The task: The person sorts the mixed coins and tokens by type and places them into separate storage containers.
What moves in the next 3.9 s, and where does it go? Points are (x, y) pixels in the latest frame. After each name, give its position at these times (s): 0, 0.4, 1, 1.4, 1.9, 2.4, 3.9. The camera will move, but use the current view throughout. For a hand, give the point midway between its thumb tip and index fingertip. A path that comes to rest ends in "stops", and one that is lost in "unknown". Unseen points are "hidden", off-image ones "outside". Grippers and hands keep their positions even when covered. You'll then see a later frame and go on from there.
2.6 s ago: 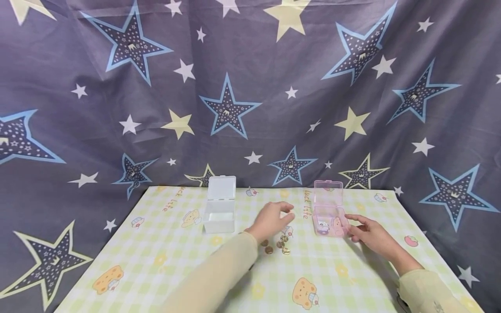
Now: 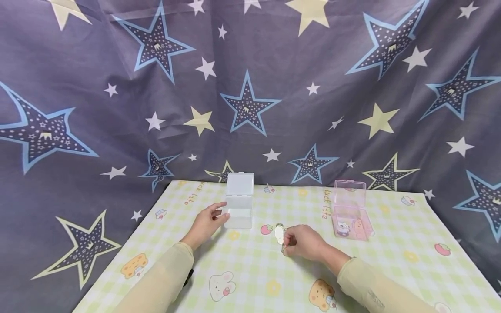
gold coin: (283, 250) (284, 250) (264, 213) (254, 210) (253, 211) hidden hidden
right hand: (280, 248) (279, 248) (259, 210) (249, 206) (247, 207) (248, 207) (281, 229)

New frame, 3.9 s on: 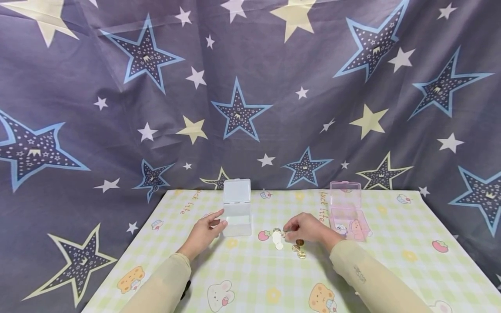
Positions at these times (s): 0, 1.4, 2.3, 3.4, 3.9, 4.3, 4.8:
gold coin: (285, 235) (285, 235) (284, 233) (258, 213) (250, 217) (249, 218) hidden
right hand: (278, 234) (279, 236) (280, 234) (253, 211) (245, 214) stops

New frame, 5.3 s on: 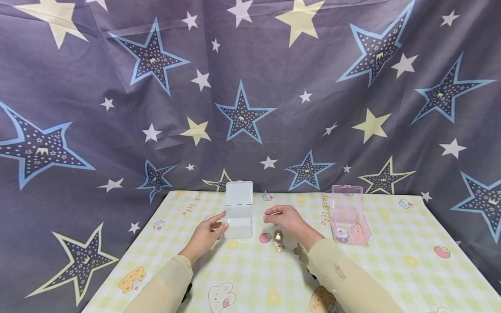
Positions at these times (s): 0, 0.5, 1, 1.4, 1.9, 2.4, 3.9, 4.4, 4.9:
gold coin: (303, 257) (303, 257) (303, 257) (303, 257) (302, 257) (303, 258) (282, 232) (260, 220) (252, 220)
right hand: (258, 216) (283, 231) (298, 256) (297, 258) (297, 259) (297, 259) (275, 228) (254, 218) (246, 217)

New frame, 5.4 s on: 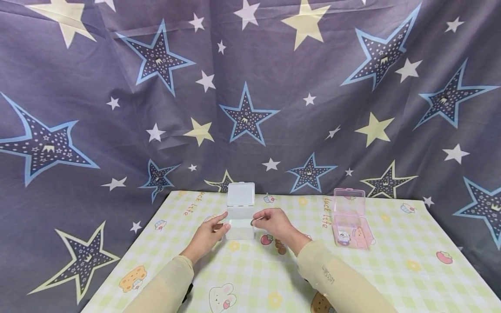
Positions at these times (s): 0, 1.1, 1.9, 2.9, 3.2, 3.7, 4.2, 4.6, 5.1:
right hand: (247, 220) (273, 222) (294, 246) (296, 247) stops

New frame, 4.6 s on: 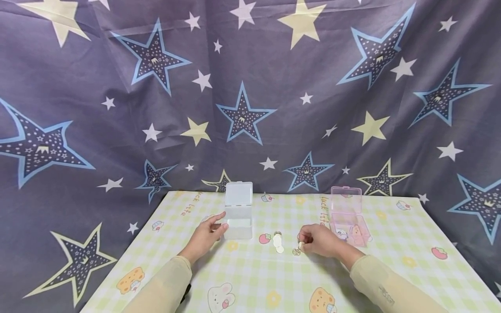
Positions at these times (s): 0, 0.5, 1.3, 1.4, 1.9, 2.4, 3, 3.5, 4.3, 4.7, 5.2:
gold coin: (301, 245) (302, 245) (302, 245) (302, 245) (302, 246) (302, 246) (302, 246) (302, 242) (282, 234) (270, 225) (257, 217)
right hand: (296, 245) (297, 244) (296, 244) (296, 245) (295, 245) (295, 245) (295, 244) (294, 240) (276, 232) (265, 222) (252, 214)

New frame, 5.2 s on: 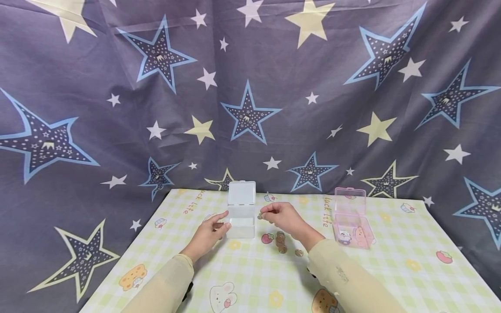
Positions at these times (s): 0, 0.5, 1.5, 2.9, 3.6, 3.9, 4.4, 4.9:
right hand: (255, 214) (249, 218) (249, 219) (294, 250) stops

